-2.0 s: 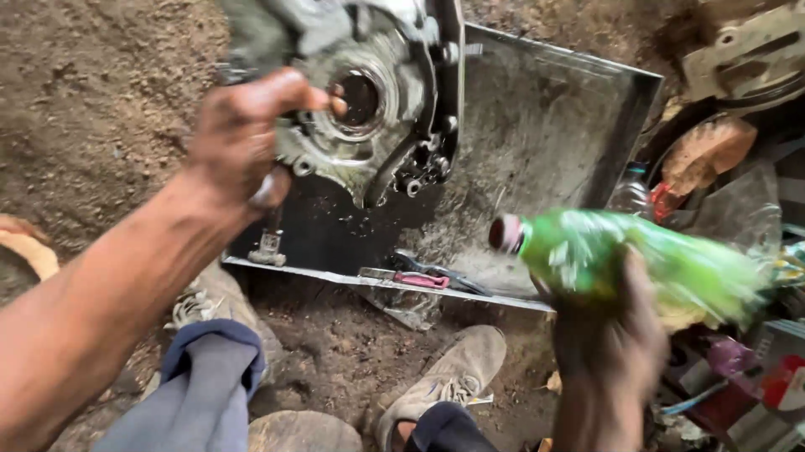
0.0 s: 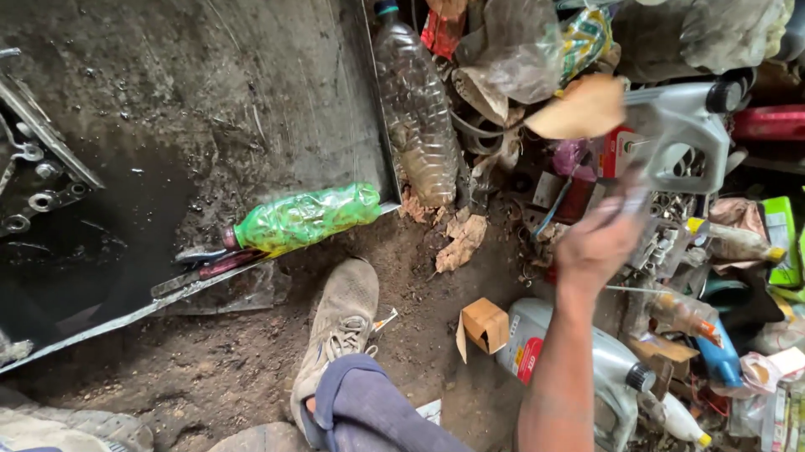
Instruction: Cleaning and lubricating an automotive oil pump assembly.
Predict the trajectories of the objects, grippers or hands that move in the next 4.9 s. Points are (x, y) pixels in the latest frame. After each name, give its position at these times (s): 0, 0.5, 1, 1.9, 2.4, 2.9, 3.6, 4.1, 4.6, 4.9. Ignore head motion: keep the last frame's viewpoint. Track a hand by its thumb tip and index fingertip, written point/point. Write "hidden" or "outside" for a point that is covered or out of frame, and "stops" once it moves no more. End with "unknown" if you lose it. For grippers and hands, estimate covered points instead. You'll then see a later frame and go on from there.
brush with dark red handle: (629, 201) (616, 196) (574, 163) (135, 155) (156, 192) (171, 205) (134, 136) (162, 183) (168, 255) (196, 213)
orange-brown dry leaf: (579, 109) (550, 118) stops
right hand: (602, 201)/(607, 196) (575, 230)/(583, 220) (543, 216)/(550, 210) (75, 169)/(84, 152) (102, 193)/(100, 171) (120, 187)/(134, 185) (75, 136)/(74, 134) (114, 199)/(127, 189) (137, 259)/(142, 250) (130, 223)/(139, 215)

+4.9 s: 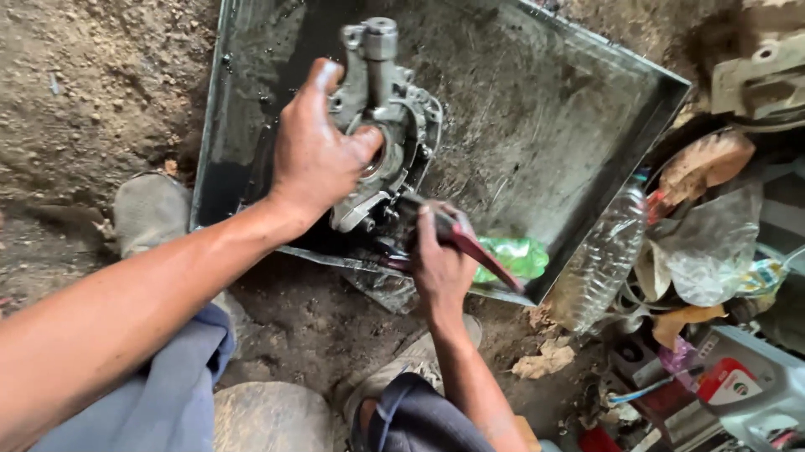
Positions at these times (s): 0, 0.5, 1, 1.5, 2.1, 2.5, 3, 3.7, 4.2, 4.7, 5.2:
brush with dark red handle: (463, 239) (382, 246) (392, 248) (457, 245) (427, 234) (434, 229) (402, 238) (484, 211) (460, 201) (446, 202) (464, 171)
left hand: (375, 126)/(346, 69) (375, 124)/(358, 75) (374, 125)/(343, 68) (369, 120)/(339, 71) (366, 117)/(330, 68) (359, 123)/(323, 79) (368, 126)/(331, 77) (368, 125)/(333, 74) (373, 131)/(330, 66) (373, 131)/(346, 75) (374, 142)/(355, 93)
right hand: (418, 213)/(420, 208) (390, 226)/(387, 222) (386, 234)/(387, 228) (418, 228)/(422, 225) (405, 231)/(402, 211) (409, 216)/(412, 204) (393, 232)/(398, 221) (436, 204)/(443, 204) (429, 191)/(435, 193) (415, 187)/(424, 192) (423, 172)/(432, 176)

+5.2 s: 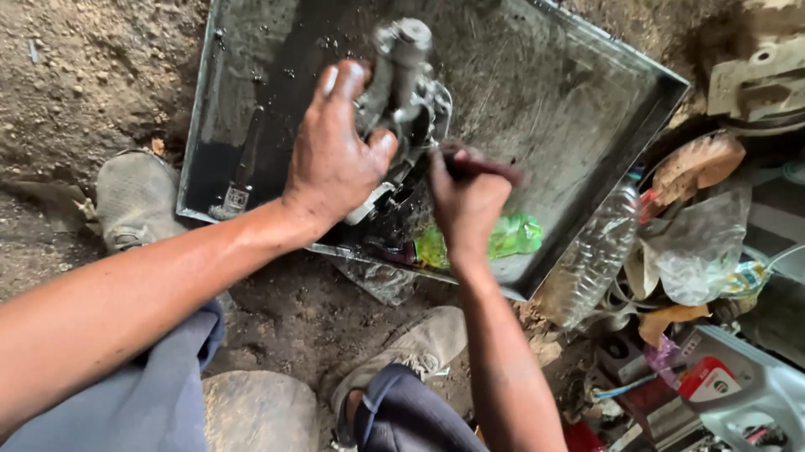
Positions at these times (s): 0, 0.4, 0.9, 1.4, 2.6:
grey metal oil pump housing: (400, 119) (401, 129) (402, 129) (403, 131) (409, 137)
brush with dark red handle: (470, 166) (452, 194) (458, 199) (468, 193) (429, 218)
left hand: (383, 131)/(368, 78) (382, 138)/(379, 82) (384, 137)/(380, 79) (384, 141)/(381, 82) (386, 145)/(384, 90)
right hand: (429, 164)/(437, 168) (420, 187)/(434, 189) (416, 199)/(421, 196) (425, 180)/(439, 175) (404, 211)/(414, 203)

